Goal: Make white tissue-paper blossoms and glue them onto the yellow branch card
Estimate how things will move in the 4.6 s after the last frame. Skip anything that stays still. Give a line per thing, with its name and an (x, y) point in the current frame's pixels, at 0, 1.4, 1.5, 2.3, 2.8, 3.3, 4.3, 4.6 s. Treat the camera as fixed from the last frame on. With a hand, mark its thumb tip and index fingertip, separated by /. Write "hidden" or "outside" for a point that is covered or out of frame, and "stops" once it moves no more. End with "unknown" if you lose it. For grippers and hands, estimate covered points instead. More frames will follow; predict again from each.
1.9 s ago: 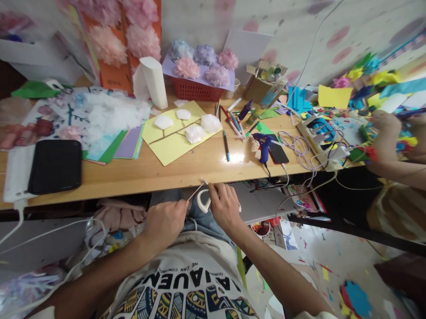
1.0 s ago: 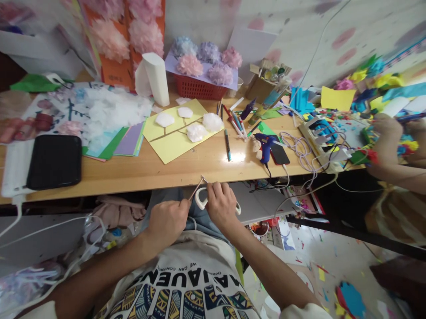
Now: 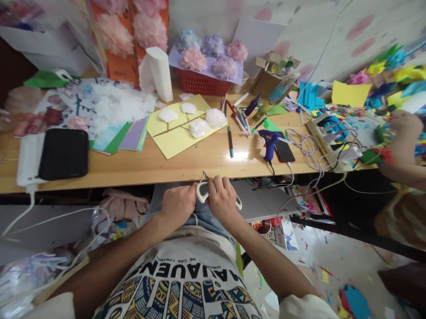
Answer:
white-handled scissors: (210, 184) (209, 182) (211, 183) (210, 183) (207, 182) (207, 185) (252, 158) (246, 154)
wooden craft stick: (199, 183) (198, 181) (199, 180) (198, 182) (197, 182) (197, 182) (219, 196) (227, 201)
left hand: (194, 190)/(194, 193) (191, 192)/(192, 194) (192, 189)/(193, 190) (197, 187)/(198, 192) (192, 194)/(191, 200) (192, 195)/(192, 195) (197, 174)/(201, 175) (216, 202)/(226, 196)
right hand: (211, 185)/(210, 186) (209, 184)/(207, 186) (210, 184)/(208, 186) (209, 185)/(207, 186) (206, 184)/(205, 186) (211, 188)/(208, 189) (245, 149)/(253, 154) (240, 146)/(248, 149)

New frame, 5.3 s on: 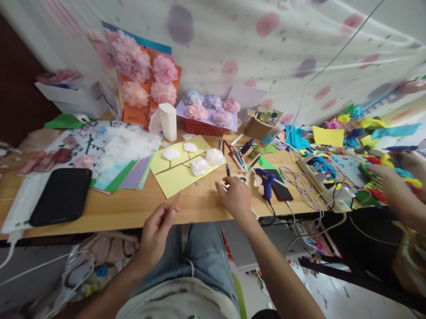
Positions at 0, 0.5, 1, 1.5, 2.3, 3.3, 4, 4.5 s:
wooden craft stick: (173, 204) (164, 171) (164, 171) (174, 182) (184, 191) (178, 188) stops
left hand: (174, 209)/(176, 213) (170, 174)/(171, 180) (168, 173)/(169, 178) (187, 197)/(182, 196) (193, 203)/(193, 204) (131, 151)/(131, 152) (116, 146)/(113, 145) (117, 143)/(114, 143)
right hand: (220, 183)/(224, 181) (200, 183)/(199, 184) unknown

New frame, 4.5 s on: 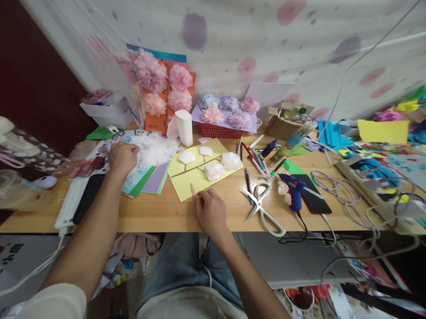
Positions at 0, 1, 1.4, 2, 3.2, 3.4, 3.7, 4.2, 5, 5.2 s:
wooden craft stick: (194, 194) (195, 194) (194, 195) (198, 207) stops
small white fluffy tuft: hidden (137, 151) (140, 146) (220, 190) (223, 186) (223, 182) (225, 189) (224, 187) (219, 187) (221, 182)
left hand: (139, 150)/(137, 150) (139, 152)/(138, 151) (144, 148)/(145, 148) (224, 188)/(217, 187) (226, 185)/(223, 184) (227, 188)/(225, 182) (224, 192)/(225, 180) (225, 184)/(225, 178) (221, 185)/(221, 185) (223, 179)/(223, 179)
right hand: (198, 195)/(197, 201) (197, 196)/(197, 201) (202, 193)/(200, 191) (224, 186)/(221, 187) (230, 197)/(218, 186) (231, 198)/(220, 184) (230, 186)/(226, 181) (224, 184)/(228, 186) (225, 190)/(221, 187) (228, 189)/(225, 182)

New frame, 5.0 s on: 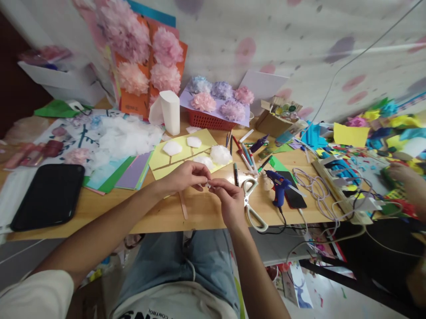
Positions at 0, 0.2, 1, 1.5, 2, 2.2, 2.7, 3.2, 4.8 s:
wooden craft stick: (183, 204) (183, 204) (183, 204) (183, 204) (183, 204) (179, 194) (174, 215) (234, 182) (223, 170)
small white fluffy tuft: (208, 184) (211, 179) (211, 174) (210, 169) (200, 167) (193, 160) (208, 171) (210, 163) hidden
left hand: (211, 182)/(210, 182) (213, 175)/(213, 175) (214, 173)/(212, 176) (213, 168)/(210, 171) (203, 169)/(200, 172) (193, 162)/(192, 165) (207, 174)/(205, 178) (212, 167)/(210, 169) unknown
right hand: (215, 188)/(211, 184) (219, 186)/(215, 179) (216, 186)/(213, 171) (215, 186)/(214, 169) (203, 197)/(200, 185) (172, 233)/(174, 210) (189, 236)/(179, 230) (249, 194)/(245, 189) (236, 171)/(229, 175)

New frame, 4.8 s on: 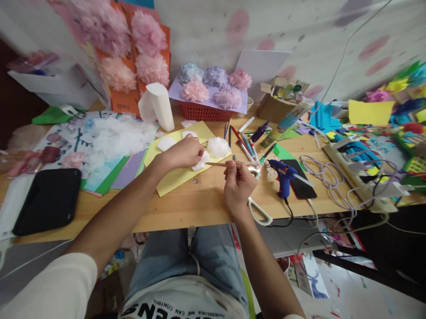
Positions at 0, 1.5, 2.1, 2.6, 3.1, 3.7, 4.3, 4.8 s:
wooden craft stick: (219, 164) (217, 165) (217, 164) (218, 165) (216, 165) (216, 165) (215, 173) (215, 172)
right hand: (231, 163)/(225, 168) (229, 163)/(223, 169) (227, 162)/(221, 168) (229, 164)/(223, 168) (226, 165)/(220, 167) (224, 164)/(219, 168) (227, 179)/(220, 178) (225, 174)/(220, 174)

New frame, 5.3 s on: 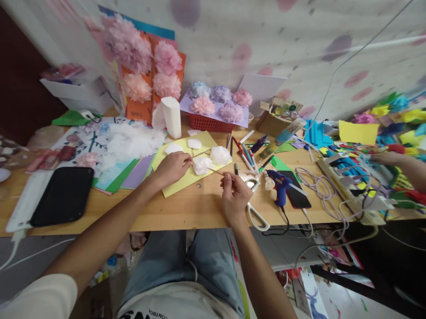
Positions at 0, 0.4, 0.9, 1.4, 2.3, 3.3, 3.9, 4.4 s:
wooden craft stick: (219, 173) (214, 173) (205, 179) (214, 180) (210, 167) (218, 168) (188, 191) (188, 191)
left hand: (191, 162)/(192, 164) (195, 165)/(197, 168) (206, 167)/(205, 170) (205, 164)/(203, 168) (191, 173)/(196, 162) unknown
right hand: (228, 177)/(223, 176) (223, 179)/(217, 178) (204, 188)/(201, 182) (218, 190)/(213, 184) (212, 165)/(209, 172) (228, 169)/(222, 174) (185, 214)/(187, 204) (191, 207)/(190, 205)

